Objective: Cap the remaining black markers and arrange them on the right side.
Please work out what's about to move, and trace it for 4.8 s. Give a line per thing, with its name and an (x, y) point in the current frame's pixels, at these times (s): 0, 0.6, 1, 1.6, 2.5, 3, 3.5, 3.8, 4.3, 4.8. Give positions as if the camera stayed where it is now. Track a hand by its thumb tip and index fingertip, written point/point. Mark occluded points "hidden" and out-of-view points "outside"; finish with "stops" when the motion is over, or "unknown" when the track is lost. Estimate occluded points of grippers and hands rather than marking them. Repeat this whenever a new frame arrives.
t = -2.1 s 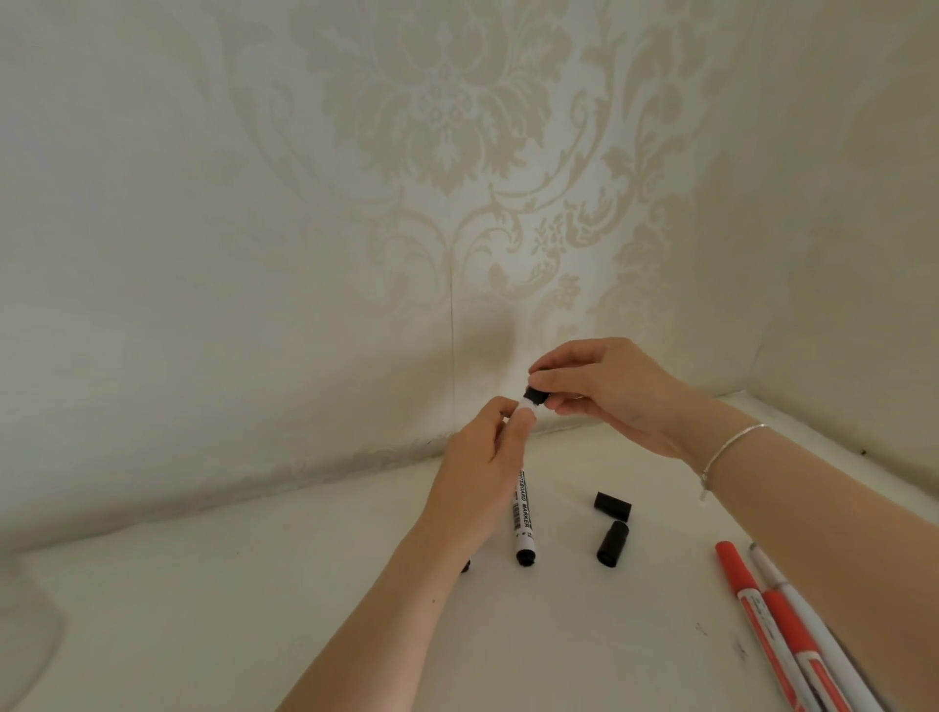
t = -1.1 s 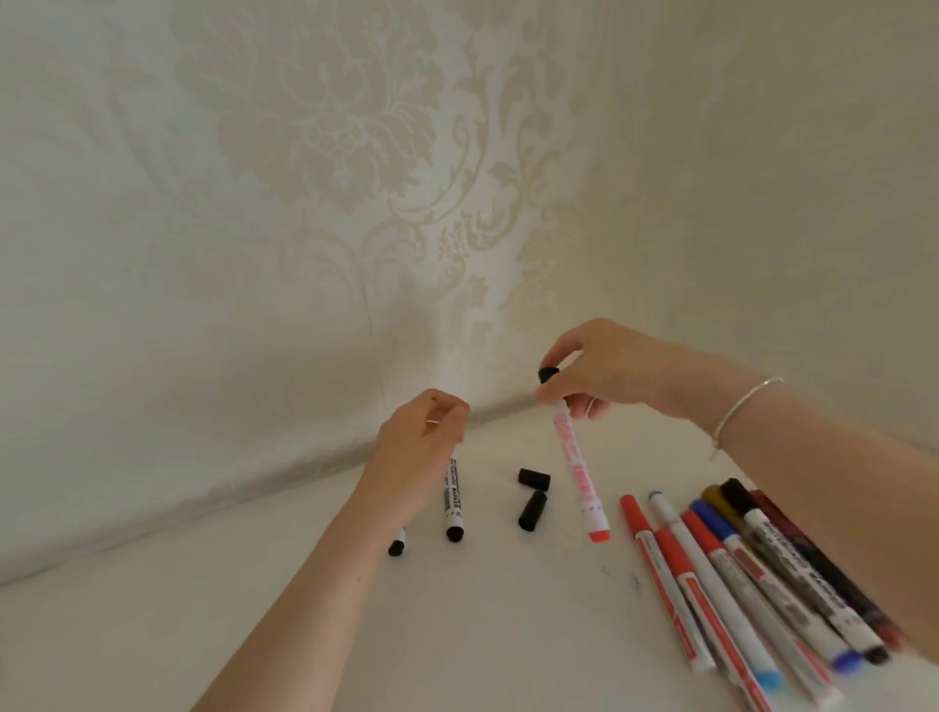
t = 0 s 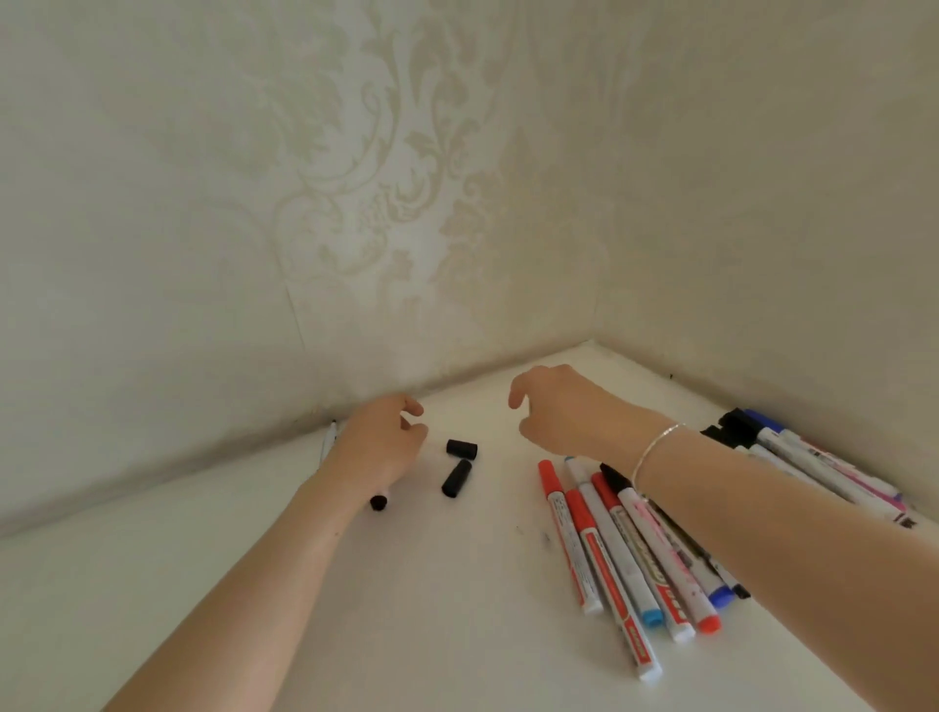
white marker with black tip and bold label: (379, 498) (379, 498) (379, 498) (336, 380) (333, 383) (324, 380) (324, 379) (358, 389) (600, 510) (653, 552)
black marker cap: (461, 448) (441, 412) (406, 396) (414, 335) (382, 366) (371, 363) (372, 352) (403, 335) (459, 382) (516, 430)
left hand: (420, 418)/(424, 406) (328, 416)/(335, 413) (356, 406)/(334, 420) (369, 379)/(371, 383) (376, 375)/(384, 375) (369, 370)/(384, 389) (362, 371)/(376, 395) (356, 379)/(375, 377) (442, 421)/(440, 420) (464, 457)/(454, 446)
right hand: (530, 413)/(511, 398) (445, 414)/(437, 415) (405, 389)/(396, 385) (405, 325)/(404, 326) (373, 349)/(382, 353) (366, 340)/(366, 353) (358, 346)/(362, 348) (397, 348)/(394, 329) (569, 446)/(561, 442) (584, 470)/(576, 453)

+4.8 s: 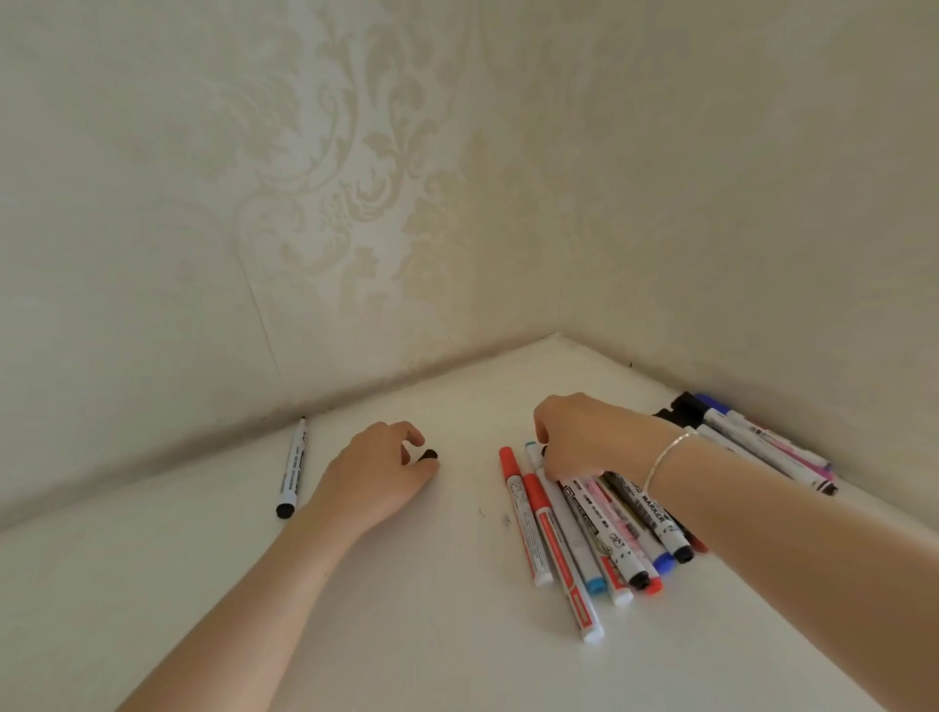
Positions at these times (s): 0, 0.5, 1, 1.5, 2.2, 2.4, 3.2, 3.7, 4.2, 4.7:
white marker with black tip: (293, 468) (293, 468) (289, 497) (349, 379) (317, 376) (317, 376) (316, 381) (302, 373) (299, 363) (343, 368)
black marker cap: (482, 418) (542, 465) stops
black marker cap: (428, 457) (443, 428) (415, 388) (413, 345) (407, 356) (384, 350) (368, 354) (351, 346) (344, 330) (372, 312)
left hand: (435, 448)/(426, 438) (450, 435)/(446, 431) (321, 442)/(296, 447) (369, 392)/(374, 387) (340, 384)/(347, 386) (344, 386)/(347, 390) (350, 387)/(354, 386) (345, 366)/(361, 351) (339, 354)/(359, 362) (356, 360)/(384, 363)
right hand: (549, 455)/(542, 440) (474, 401)/(492, 386) (410, 370)/(434, 363) (419, 325)/(434, 329) (392, 340)/(398, 343) (370, 337)/(395, 343) (356, 336)/(386, 333) (347, 327)/(346, 333) (337, 321)/(339, 344) (367, 321)/(362, 285)

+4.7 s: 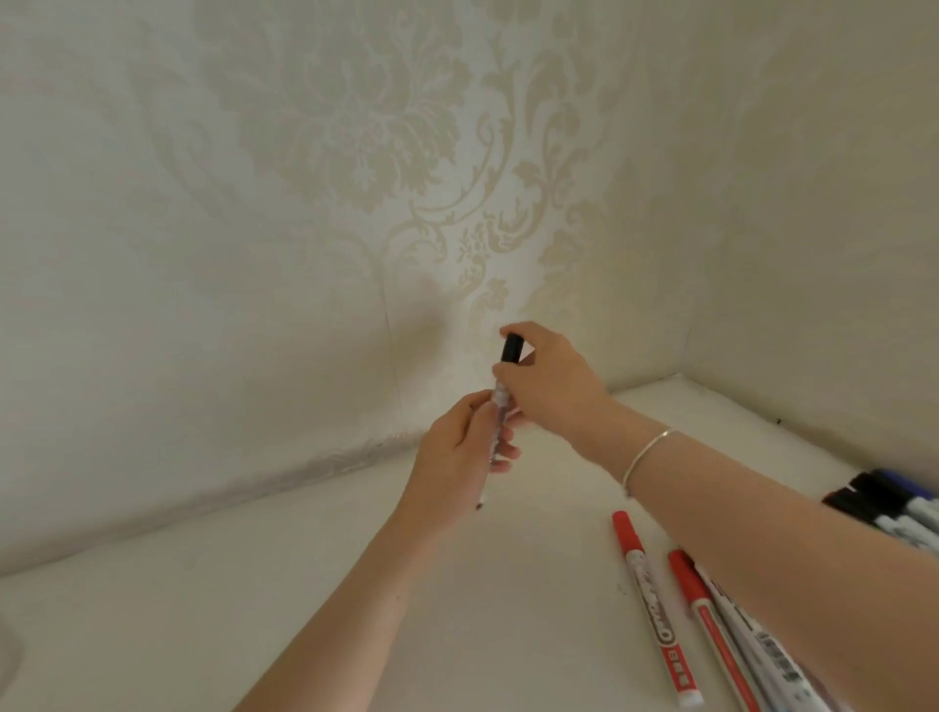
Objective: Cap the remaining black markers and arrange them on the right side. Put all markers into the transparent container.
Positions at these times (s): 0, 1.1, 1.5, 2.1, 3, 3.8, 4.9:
transparent round container: hidden hidden hidden outside outside (470, 442) (619, 434)
left hand: (489, 399)/(518, 404) (737, 596)/(730, 610) (710, 577)/(704, 608) (384, 384)/(406, 392) outside (531, 419)/(412, 352) (655, 407)/(518, 339)
right hand: (502, 357)/(496, 317) (709, 504)/(701, 469) (690, 513)/(688, 471) (530, 398)/(521, 430) outside (456, 502)/(523, 379) (659, 551)/(699, 450)

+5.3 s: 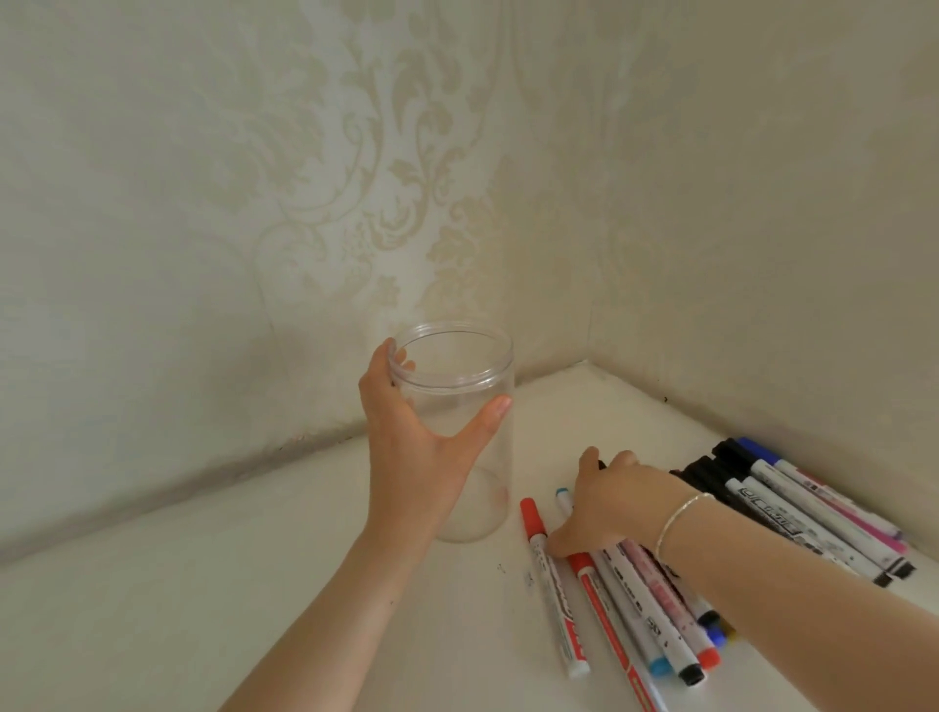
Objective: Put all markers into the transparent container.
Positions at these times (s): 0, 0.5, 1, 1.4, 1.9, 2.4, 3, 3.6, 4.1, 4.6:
transparent round container: (455, 429) (462, 425) (467, 424) (476, 387) (452, 356) (475, 376) (494, 392) (492, 392) (490, 388) (481, 384)
bunch of assorted-color markers: (650, 602) (627, 539) (621, 391) (534, 171) (477, 292) (493, 376) (514, 399) (511, 401) (507, 396) (502, 390)
bunch of red- and black-capped markers: hidden hidden (646, 509) (646, 509) (646, 509) (646, 509) (646, 509) (637, 524) (605, 182) (464, 231)
left hand: (504, 398)/(394, 338) (517, 400)/(406, 330) (521, 405)/(417, 325) (536, 396)/(446, 287) (513, 370)/(427, 271) (530, 408)/(458, 295) (531, 448)/(478, 314) (530, 449)/(477, 315) (527, 442)/(473, 315) (524, 434)/(477, 317)
right hand: (534, 538)/(593, 438) (561, 471)/(576, 425) (569, 335)/(595, 281) (516, 116)/outside (445, 288)/(454, 213) (486, 332)/(470, 343) (545, 487)/(593, 455) (582, 492)/(578, 444) (586, 114)/(610, 88) (444, 249)/(451, 254)

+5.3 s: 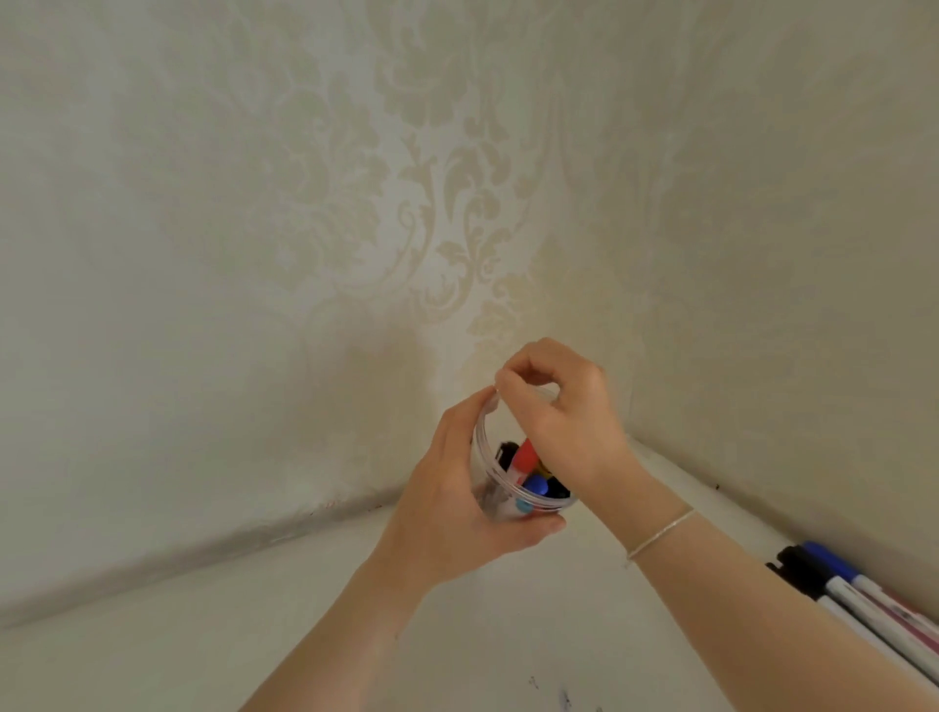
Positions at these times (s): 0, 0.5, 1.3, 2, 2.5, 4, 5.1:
transparent round container: (515, 476) (545, 483) (738, 598) (732, 588) (736, 596) (706, 557) (710, 558)
bunch of assorted-color markers: (540, 487) (569, 493) (768, 624) (762, 615) (767, 606) (718, 583) (732, 580)
bunch of red- and black-capped markers: (516, 464) (581, 494) hidden hidden hidden hidden hidden
bunch of black-capped white markers: hidden hidden outside outside outside outside (888, 633)
left hand: (560, 523)/(502, 387) (601, 544)/(523, 393) outside/(694, 470) (794, 689)/(682, 465) (818, 682)/(694, 456) (772, 632)/(690, 450) (763, 642)/(668, 447)
right hand: (501, 376)/(498, 390) (546, 330)/(543, 310) (798, 671)/(830, 586) (805, 542)/(828, 509) (754, 401)/(750, 423) (682, 423)/(768, 397) (708, 683)/(726, 602)

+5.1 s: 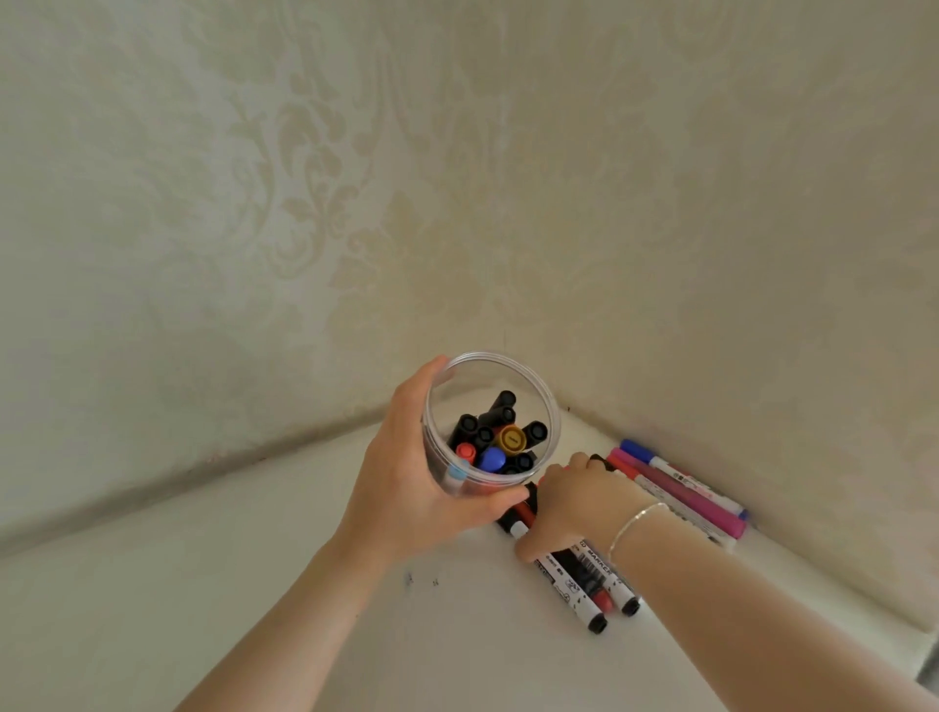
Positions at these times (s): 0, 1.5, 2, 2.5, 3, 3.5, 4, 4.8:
transparent round container: (486, 437) (478, 433) (474, 422) (465, 424) (469, 423) (463, 424) (457, 423) (454, 423)
bunch of assorted-color markers: (500, 451) (477, 448) (469, 443) (477, 426) (481, 425) (475, 424) (471, 422) (465, 419)
bunch of thick black and red markers: (575, 558) (476, 335) (487, 358) (467, 312) (446, 328) (446, 329) (437, 352) (429, 372)
left hand: (521, 492)/(456, 356) (518, 466)/(459, 347) (517, 460)/(448, 343) (509, 450)/(441, 337) (505, 451)/(439, 344) (504, 449)/(434, 340) (504, 441)/(436, 342) (497, 436)/(428, 332)
right hand: (526, 549)/(554, 492) (434, 327)/(456, 258) (473, 271)/(487, 275) (509, 222)/(537, 237) (465, 189)/(487, 240) (508, 150)/(526, 221) (438, 279)/(470, 324) (421, 303)/(423, 301)

